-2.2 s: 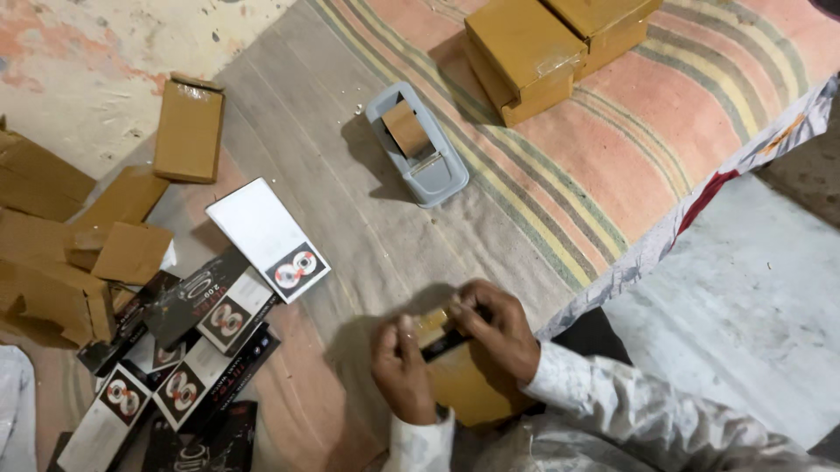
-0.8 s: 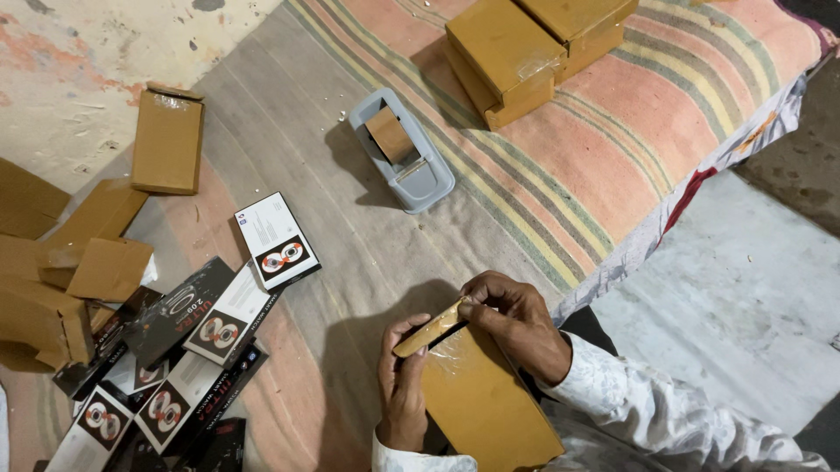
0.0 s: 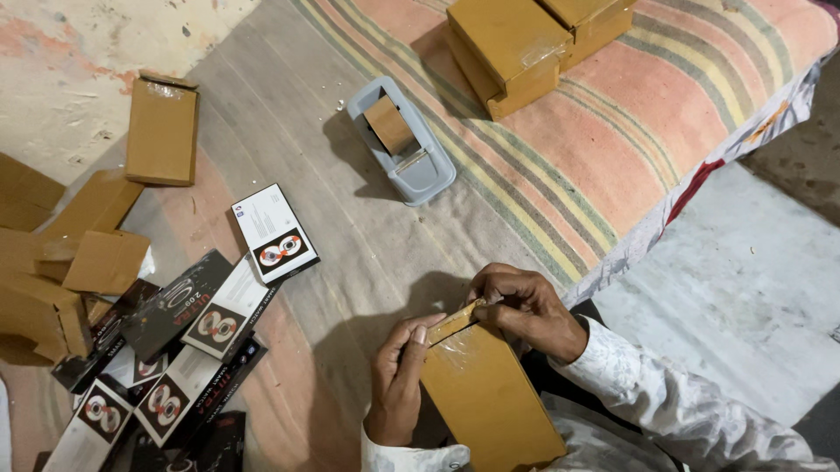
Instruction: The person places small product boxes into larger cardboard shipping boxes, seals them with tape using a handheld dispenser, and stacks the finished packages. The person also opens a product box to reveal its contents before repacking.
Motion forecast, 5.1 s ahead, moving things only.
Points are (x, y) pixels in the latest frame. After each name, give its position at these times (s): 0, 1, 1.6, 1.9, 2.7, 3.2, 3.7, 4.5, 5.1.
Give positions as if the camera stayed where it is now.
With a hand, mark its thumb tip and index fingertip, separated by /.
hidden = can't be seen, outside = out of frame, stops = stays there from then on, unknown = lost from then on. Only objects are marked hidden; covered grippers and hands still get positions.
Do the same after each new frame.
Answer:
brown cardboard shipping box: (486, 396) (481, 397) (455, 355) (432, 291) (447, 264) (440, 275) (436, 280) (359, 314) (412, 331)
strip of clear tape: hidden hidden hidden hidden (408, 143) (432, 185) (427, 193) (436, 256) (417, 345)
left hand: (419, 333)/(440, 320) (439, 363)/(427, 333) (425, 313)/(398, 284) (417, 242)/(402, 218) (428, 228)/(427, 181) (425, 234)/(411, 197) (421, 237)/(414, 210) (348, 310)/(304, 301) (418, 353)/(389, 368)
right hand: (484, 313)/(498, 317) (465, 362)/(451, 313) (435, 298)/(425, 263) (439, 180)/(437, 167) (410, 126)/(429, 133) (431, 164)/(442, 176) (431, 170)/(448, 188) (432, 225)/(444, 241) (421, 348)/(442, 356)

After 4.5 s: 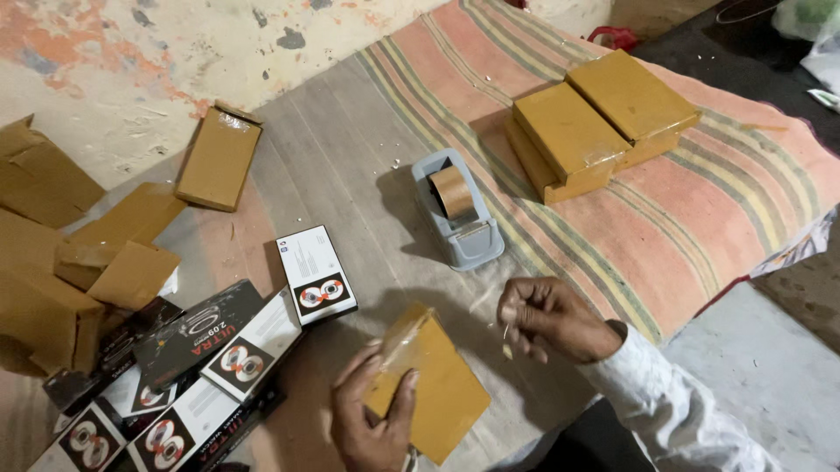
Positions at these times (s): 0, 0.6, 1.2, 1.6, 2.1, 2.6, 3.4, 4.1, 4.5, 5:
brown cardboard shipping box: (425, 385) (490, 417) (562, 462) (559, 445) (504, 457) (479, 451) (426, 418) (432, 409) (445, 421) (448, 426)
strip of clear tape: (504, 336) (500, 431) (567, 451) hidden hidden hidden hidden hidden hidden hidden
left hand: (410, 378)/(373, 363) (486, 437)/(466, 451) outside outside/(565, 451) outside/(484, 411) outside/(461, 399) (356, 419)/(337, 400) (375, 400)/(356, 399) (386, 398)/(381, 398) (385, 393)/(386, 409)
right hand: (506, 306)/(512, 322) (519, 438)/(533, 449) outside/(612, 465) outside/(610, 458) (523, 444)/(535, 401) outside/(473, 415) (490, 387)/(480, 346) (491, 353)/(483, 338) (483, 354)/(478, 357) (500, 465)/(472, 391)

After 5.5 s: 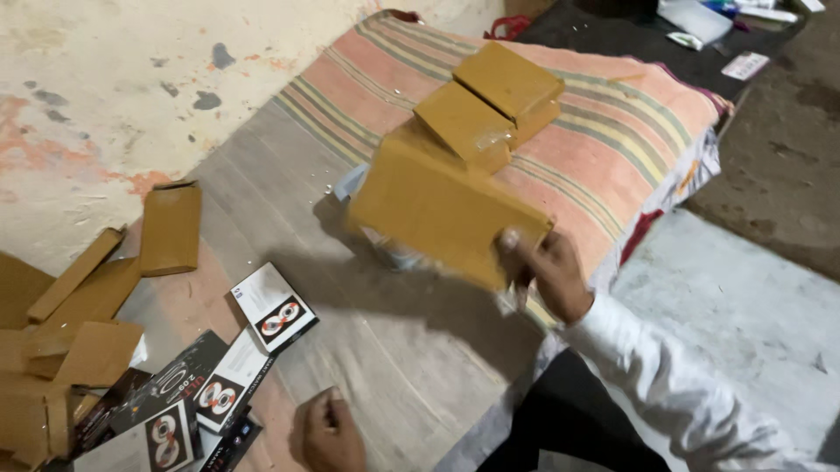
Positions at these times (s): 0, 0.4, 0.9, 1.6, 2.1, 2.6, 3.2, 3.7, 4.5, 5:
brown cardboard shipping box: (446, 212) (498, 93) (507, 103) stops
smartwatch box with white tray: (273, 307) (273, 307) (276, 304) (365, 389) (395, 381) (399, 379) (414, 391) (432, 367) (438, 308) (437, 311)
black smartwatch box lid: hidden hidden hidden hidden (377, 375) (392, 369) (404, 380) (404, 377) (331, 334) (331, 334)
white folded instruction leaflet: hidden hidden hidden hidden hidden hidden hidden (411, 385) (427, 324) hidden
left hand: (332, 395)/(326, 392) (339, 392)/(334, 390) (291, 324)/(319, 332) (343, 422)/(347, 440) (392, 381)/(372, 356) (396, 375)/(385, 351) (411, 385)/(394, 356) (390, 394)/(375, 356) (238, 419)/(238, 407) (400, 366)/(383, 331)
right hand: (515, 239)/(503, 250) (527, 95)/(524, 142) (469, 277)/(475, 272) (430, 408)/(372, 334) (409, 390)/(384, 351) (415, 388)/(393, 344) (423, 370)/(401, 366) (445, 342)/(413, 361) (466, 273)/(410, 285) (467, 276)/(411, 294)

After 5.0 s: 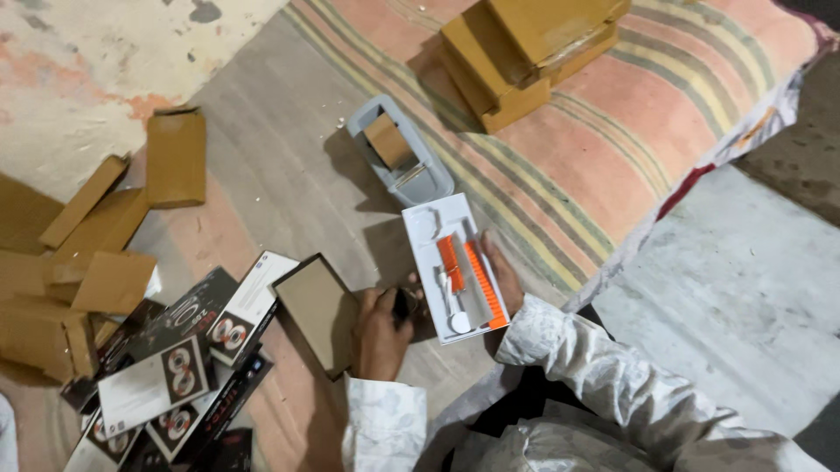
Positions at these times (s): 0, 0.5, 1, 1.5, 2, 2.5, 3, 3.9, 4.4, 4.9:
smartwatch box with white tray: (454, 269) (442, 279) (441, 285) (441, 278) (442, 280) (446, 281) (440, 285) stops
smartwatch body: (404, 304) (398, 261) (413, 243) (405, 240) stops
white folded instruction leaflet: hidden hidden hidden hidden hidden (368, 274) (425, 278) (427, 274) (449, 280) (424, 270)
short orange watch strap: (450, 264) (438, 281) (432, 288) (434, 285) (436, 285) (430, 290) (434, 297) (462, 295) (474, 296) (463, 292)
white charging cable: (454, 309) (453, 324) (449, 328) (453, 329) (452, 328) (451, 327) (453, 339) stops
left hand: (412, 320)/(395, 284) (409, 277)/(386, 238) (408, 260)/(396, 233) (464, 297)/(442, 263) (456, 313)/(446, 281) (364, 290)/(360, 276) (449, 312)/(434, 283) (462, 304)/(447, 278) (492, 332)/(465, 294) (454, 298)/(444, 280)
right hand: (490, 231)/(426, 248) (471, 242)/(431, 265) (467, 244)/(429, 269) (474, 239)/(429, 268) (472, 242)/(436, 271) (471, 242)/(427, 262) (467, 247)/(433, 273) stops

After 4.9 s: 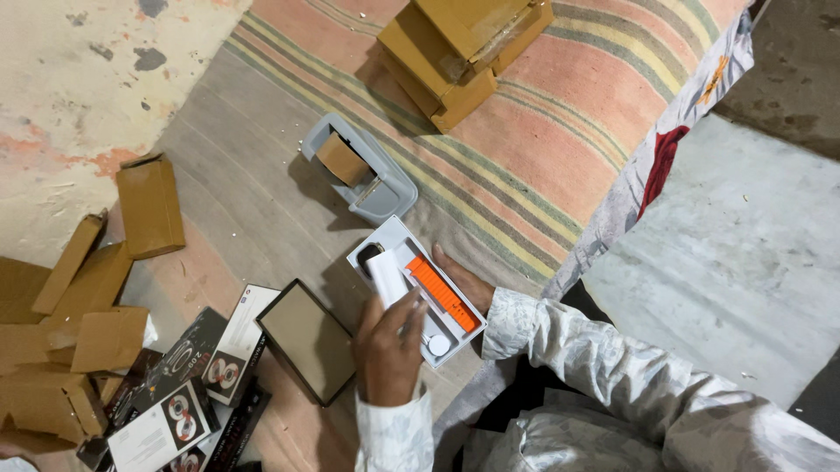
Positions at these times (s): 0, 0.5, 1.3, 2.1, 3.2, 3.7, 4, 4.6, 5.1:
black smartwatch box lid: (308, 341) (308, 341) (308, 341) (308, 341) (308, 341) (308, 341) (308, 341) (342, 337) (389, 314)
white folded instruction leaflet: (388, 282) (376, 300) (388, 297) (355, 314) (406, 309) (410, 316) (412, 316) (412, 320) (413, 309)
white charging cable: (437, 344) (418, 331) (429, 335) (414, 321) hidden hidden hidden hidden hidden
left hand: (422, 305)/(410, 288) (433, 330)/(402, 313) (396, 333)/(402, 317) (401, 317)/(382, 294) (427, 326)/(397, 299) (387, 338)/(366, 301) (390, 345)/(366, 320) (334, 359)/(312, 349) (424, 339)/(392, 318)

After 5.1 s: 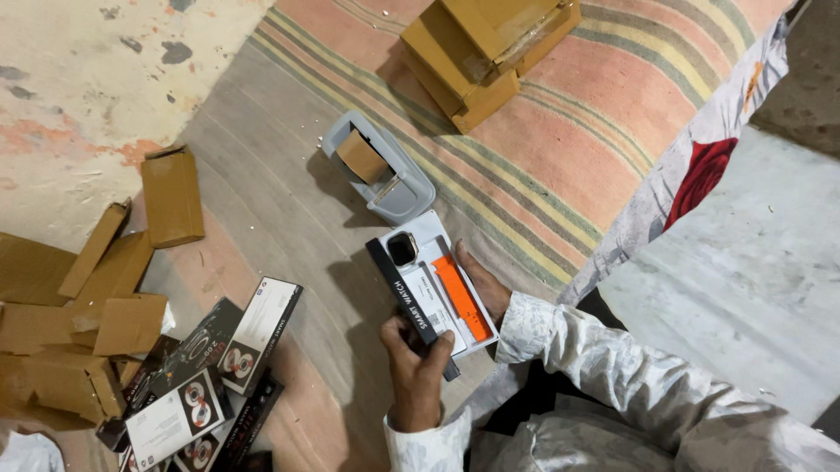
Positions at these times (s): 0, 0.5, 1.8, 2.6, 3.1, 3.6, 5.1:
smartwatch box with white tray: (438, 288) (430, 283) (314, 300) (278, 298) (265, 283) stops
black smartwatch box lid: (408, 304) (420, 280) (313, 300) (275, 298) (263, 282) stops
open-ended brown cardboard box: (172, 198) (172, 198) (172, 198) (172, 198) (172, 198) (179, 179) (278, 311)
open-ended brown cardboard box: hidden hidden hidden hidden hidden (206, 198) (319, 333)
left hand: (442, 331)/(410, 309) (479, 307)/(415, 270) (327, 340)/(298, 308) (206, 403)/(188, 408) (204, 311)/(183, 323) (224, 202)/(170, 188) (354, 350)/(272, 306)
right hand: (461, 244)/(425, 279) (453, 251)/(417, 273) (433, 271)/(396, 280) (304, 321)/(270, 275) (281, 297)/(273, 262) (307, 266)/(307, 254) (395, 298)/(388, 285)

